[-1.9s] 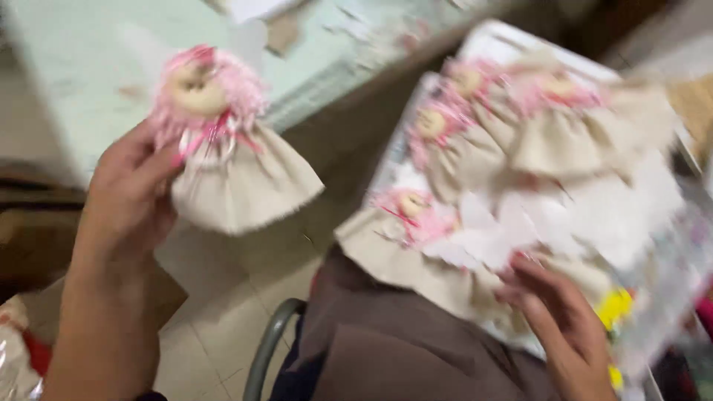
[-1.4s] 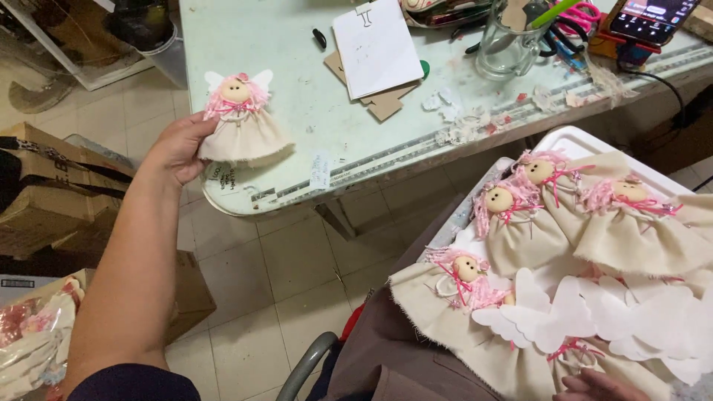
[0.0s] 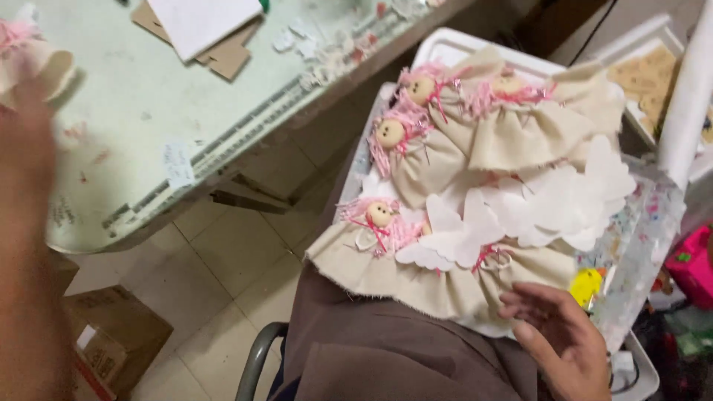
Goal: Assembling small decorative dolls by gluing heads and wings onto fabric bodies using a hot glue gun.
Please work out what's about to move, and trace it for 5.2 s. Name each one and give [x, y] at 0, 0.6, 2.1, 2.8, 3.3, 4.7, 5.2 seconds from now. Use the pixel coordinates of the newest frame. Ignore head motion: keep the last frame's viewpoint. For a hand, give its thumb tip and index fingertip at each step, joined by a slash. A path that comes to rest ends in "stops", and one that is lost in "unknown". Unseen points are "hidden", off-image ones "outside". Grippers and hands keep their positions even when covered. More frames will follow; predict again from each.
pink-haired fabric doll with white wings: [25, 61] hidden outside hidden hidden hidden hidden
pink-haired fabric doll with white wings: [363, 245] [363, 253] [118, 121] stops
pink-haired fabric doll without wings: [419, 159] [419, 159] [393, 185] [474, 267] [473, 265] [446, 254] [446, 255]
left hand: [82, 77]/[71, 62] [340, 245]/[337, 237] [396, 209]/[368, 144] [465, 364]/[466, 359] [448, 323]/[443, 331] [434, 339]/[428, 325] [431, 335]/[427, 320]
right hand: [516, 326]/[516, 286] [492, 304]/[503, 281] [432, 199]/[433, 210] [501, 347]/[489, 349] [501, 364]/[497, 353] [492, 363]/[496, 352] [484, 354]/[484, 341]

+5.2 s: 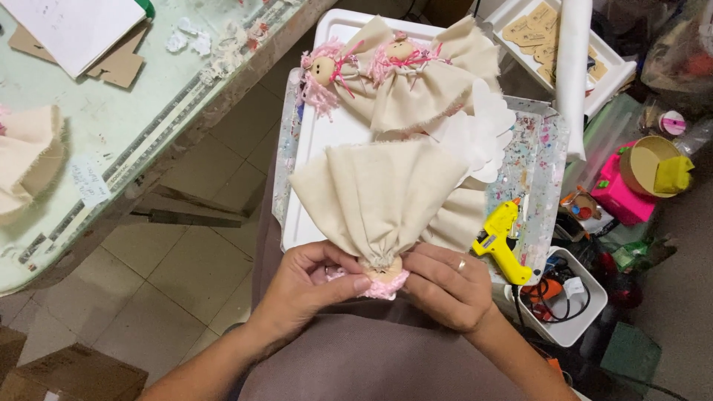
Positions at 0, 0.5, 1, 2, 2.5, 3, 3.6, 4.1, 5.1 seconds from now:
pink-haired fabric doll without wings: [377, 217] [293, 188] [323, 198] [378, 213] [376, 211] [379, 214] stops
yellow hot glue gun: [498, 236] [498, 236] [499, 235] [450, 305] [463, 309] [463, 304] [463, 317] [447, 311] [442, 307]
left hand: [365, 285]/[359, 274] [303, 258]/[294, 232] [327, 263]/[325, 236] [369, 274]/[363, 256] [369, 273]/[362, 255] [370, 276]/[365, 255] [369, 276]/[364, 256] [371, 278]/[365, 258] [374, 281]/[365, 265]
right hand: [405, 285]/[405, 275] [507, 275]/[540, 239] [494, 267]/[521, 246] [438, 333]/[451, 338] [457, 343]/[474, 303] [456, 333]/[462, 302] [458, 346]/[466, 307] [434, 335]/[450, 337] [430, 330]/[447, 331]

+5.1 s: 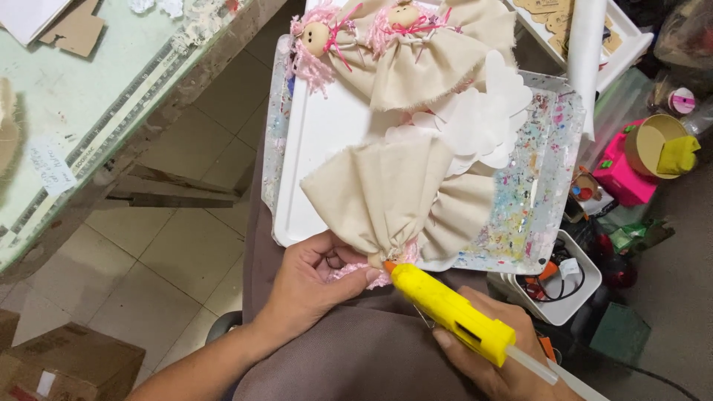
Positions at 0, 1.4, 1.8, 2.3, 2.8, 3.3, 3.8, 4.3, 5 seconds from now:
pink-haired fabric doll without wings: [381, 207] [376, 202] [380, 202] [373, 200] [193, 144] [241, 158] [234, 154] [259, 167] [274, 166]
yellow hot glue gun: [451, 310] [463, 301] [454, 309] [453, 305] [527, 212] [521, 197] stops
white wing cutout: hidden hidden hidden hidden [410, 147] [410, 147] [395, 153] [427, 190] [425, 214]
left hand: [375, 278]/[366, 259] [368, 273]/[361, 253] [370, 272]/[365, 250] [363, 270]/[359, 245] [237, 241]/[224, 201] [263, 242]/[260, 205] [258, 237]/[256, 203] [273, 243]/[272, 209] [288, 242]/[290, 205]
right hand: [436, 330]/[453, 331] [448, 324]/[447, 307] [441, 333]/[440, 317] [440, 329]/[447, 322] [522, 248]/[544, 216] [410, 193]/[439, 156] [390, 181]/[391, 134] [467, 178]/[474, 189] [465, 199]/[471, 214]

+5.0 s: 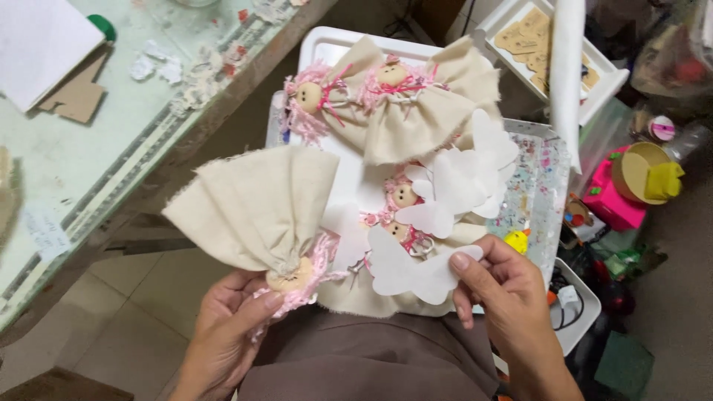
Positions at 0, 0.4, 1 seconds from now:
pink-haired fabric doll without wings: [267, 223] [268, 223] [282, 227]
white wing cutout: [418, 271] [413, 272] [431, 256]
right hand: [456, 257]/[463, 271] [453, 259]/[460, 272] [466, 267]/[463, 267]

